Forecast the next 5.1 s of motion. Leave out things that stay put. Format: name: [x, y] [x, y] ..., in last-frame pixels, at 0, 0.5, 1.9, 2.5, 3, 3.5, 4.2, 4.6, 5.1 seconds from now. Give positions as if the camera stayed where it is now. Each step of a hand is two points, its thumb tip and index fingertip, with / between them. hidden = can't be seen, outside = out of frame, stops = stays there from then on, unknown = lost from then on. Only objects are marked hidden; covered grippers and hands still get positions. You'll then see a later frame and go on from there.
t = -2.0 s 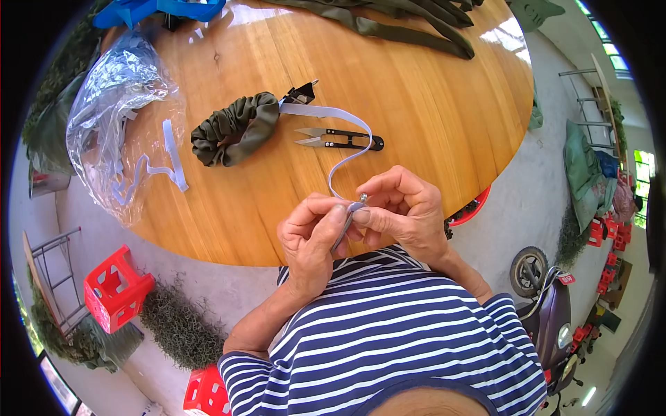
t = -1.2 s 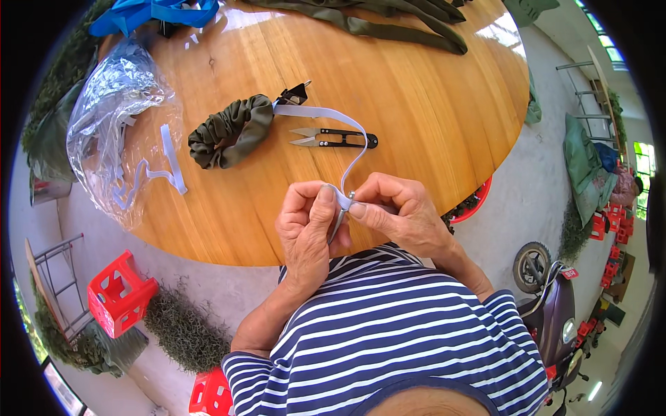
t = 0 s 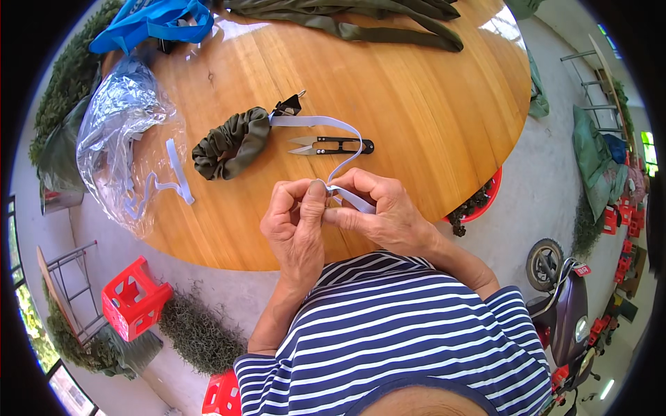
olive green fabric tube: [390, 35] [390, 35] [337, 104] [300, 71] [384, 10] outside [195, 39] [215, 100] [238, 121]
thin metal threading rod: [325, 213] [317, 245] [366, 100] [366, 100] [366, 100] [366, 100] [282, 173] [333, 75] [335, 112]
white elastic band: [359, 144] [357, 141] [397, 99] [397, 99] [397, 99] [397, 99] [356, 113] [335, 141] [357, 224]
left hand: [318, 186]/[321, 192] [305, 181]/[306, 188] [255, 64]/[274, 57] [341, 129]/[357, 123] [422, 177]/[418, 169] outside [169, 70]/[177, 46] [238, 136]/[237, 103] [271, 152]/[296, 128]
right hand: [328, 215]/[330, 194] [317, 218]/[319, 211] [388, 170]/[391, 161] [339, 10]/[336, 5] unknown

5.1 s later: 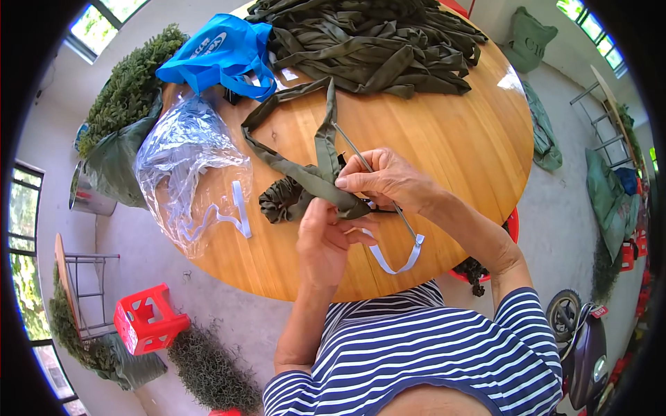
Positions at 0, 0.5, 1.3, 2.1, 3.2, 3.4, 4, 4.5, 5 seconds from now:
olive green fabric tube: [307, 177] [311, 180] [296, 182] [294, 178] [336, 182] [340, 187] [325, 196] [301, 200] [309, 206]
thin metal threading rod: [377, 179] [381, 177] [399, 202] [364, 204] [393, 215] [395, 218] [358, 219] hidden hidden
white elastic band: [387, 265] [380, 273] [470, 229] [383, 246] [427, 266] [422, 266] [411, 250] [400, 243] [390, 213]
left hand: [330, 203]/[347, 188] [330, 202]/[341, 206] [328, 200]/[326, 190] [293, 182]/[308, 185] [357, 201]/[369, 196] [358, 204]/[368, 205] [291, 181]/[308, 176] [253, 183]/[269, 177] [244, 181]/[255, 174]
right hand: [340, 180]/[345, 185] [351, 177]/[356, 184] [369, 196]/[361, 169] [387, 217]/[369, 189] [384, 222]/[379, 209] [384, 222]/[381, 204] [379, 233]/[371, 237] [393, 221]/[386, 210] [400, 242]/[398, 236]

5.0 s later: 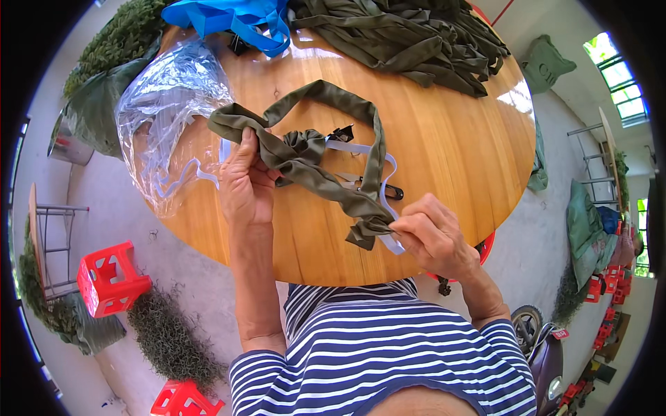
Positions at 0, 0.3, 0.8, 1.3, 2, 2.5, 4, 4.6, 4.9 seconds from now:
olive green fabric tube: [307, 174] [311, 165] [345, 172] [351, 170] [337, 170] [342, 179] [340, 175] [332, 184] [333, 176]
white elastic band: [388, 198] [393, 199] [374, 153] [374, 154] hidden hidden hidden hidden hidden
left hand: [237, 135]/[252, 129] [258, 135]/[274, 130] [307, 156]/[330, 162] [355, 179]/[363, 191] [311, 158]/[330, 169] [297, 151]/[315, 148] [341, 178]/[355, 183] [317, 171]/[332, 174] [340, 174]/[348, 183]
right hand: [397, 230]/[398, 224] [418, 210]/[423, 175] [385, 211]/[375, 187] [370, 214]/[372, 179] [381, 219]/[382, 167] [393, 230]/[385, 205] [381, 218]/[374, 196] [392, 226]/[401, 177] [378, 219]/[373, 181]

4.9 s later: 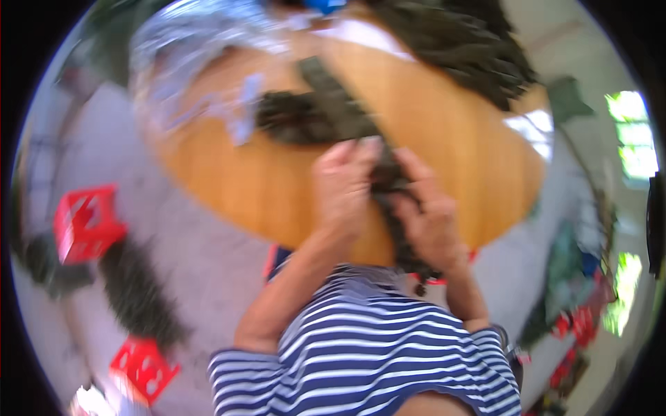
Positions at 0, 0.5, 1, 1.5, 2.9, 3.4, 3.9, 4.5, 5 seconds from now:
olive green fabric tube: [364, 140] [392, 159] [383, 167] [386, 158] [379, 167] [386, 170] [388, 176] [360, 192] [348, 148]
thin metal threading rod: hidden hidden hidden hidden hidden [373, 126] [338, 94] [401, 102] [437, 81]
left hand: [374, 139]/[378, 151] [394, 157]/[396, 175] [358, 118]/[371, 119] [346, 109]/[362, 107] [335, 129]/[366, 114] [376, 153]/[396, 138] [365, 126]/[382, 127] [381, 139]/[392, 164] [165, 235]/[137, 157]
right hand: [399, 196]/[405, 155] [410, 197]/[415, 175] [415, 211]/[416, 185] [415, 205]/[414, 177] [399, 217]/[401, 192] [402, 212]/[407, 186] [396, 217]/[395, 211] [395, 102]/[375, 119] [443, 70]/[419, 83]

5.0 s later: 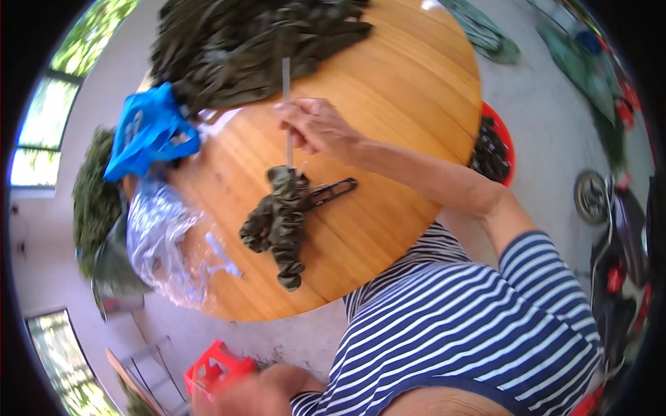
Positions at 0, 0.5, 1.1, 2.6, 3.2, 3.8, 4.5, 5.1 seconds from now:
olive green fabric tube: [287, 224] [294, 221] [298, 214] [311, 194] [282, 252] [278, 204] [200, 245] [238, 184]
thin metal threading rod: [287, 114] [308, 113] [280, 96] [328, 69] [397, 42] [331, 98] [319, 95] [305, 92]
white elastic band: hidden hidden [303, 165] [321, 145] [328, 145] [310, 163] [283, 151] hidden
black binder clip: [235, 207] [235, 207] [235, 207] [235, 207] [235, 207] [235, 207] [271, 255] hidden
left hand: [214, 360]/[184, 340] [258, 391]/[215, 363] [289, 228]/[301, 223] [313, 224]/[312, 232] [285, 228]/[285, 233] [291, 169]/[290, 162] [201, 259]/[206, 237] [229, 149]/[196, 117]
right hand: [279, 106]/[282, 129] [293, 105]/[296, 130] [271, 87]/[278, 115] [330, 28]/[332, 49] [409, 16]/[402, 25] [287, 150]/[304, 161] [339, 90]/[367, 73] [254, 167]/[260, 144]

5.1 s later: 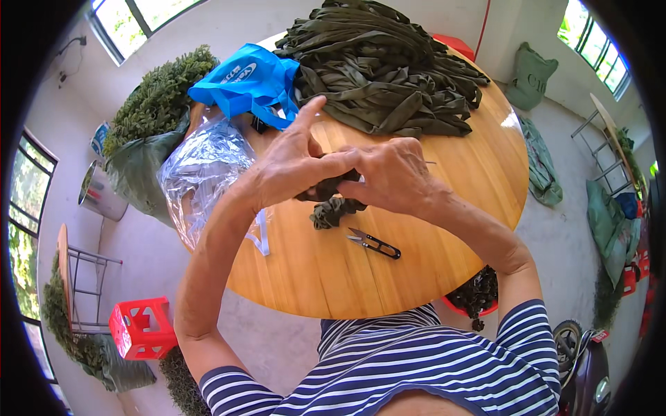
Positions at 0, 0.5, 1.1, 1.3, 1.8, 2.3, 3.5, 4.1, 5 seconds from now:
olive green fabric tube: [328, 187] [348, 167] [374, 150] [369, 159] [383, 152] [370, 142] [384, 158] [382, 159] [334, 257]
white elastic band: hidden hidden hidden [383, 189] hidden hidden [394, 173] [384, 191] [363, 224]
left hand: [350, 158]/[324, 115] [337, 180]/[335, 173] [373, 182]/[366, 177] [363, 171]/[359, 162] [372, 175]/[365, 167] [368, 152]/[360, 136] [382, 182]/[377, 180] [382, 188]/[386, 179] [340, 225]/[336, 210]
right hand: [348, 183]/[359, 169] [360, 159]/[372, 142] [389, 117]/[404, 120] [379, 156]/[388, 137] [396, 124]/[401, 121] [376, 152]/[371, 127] [397, 130]/[389, 114] [390, 131]/[387, 125] [366, 227]/[357, 228]

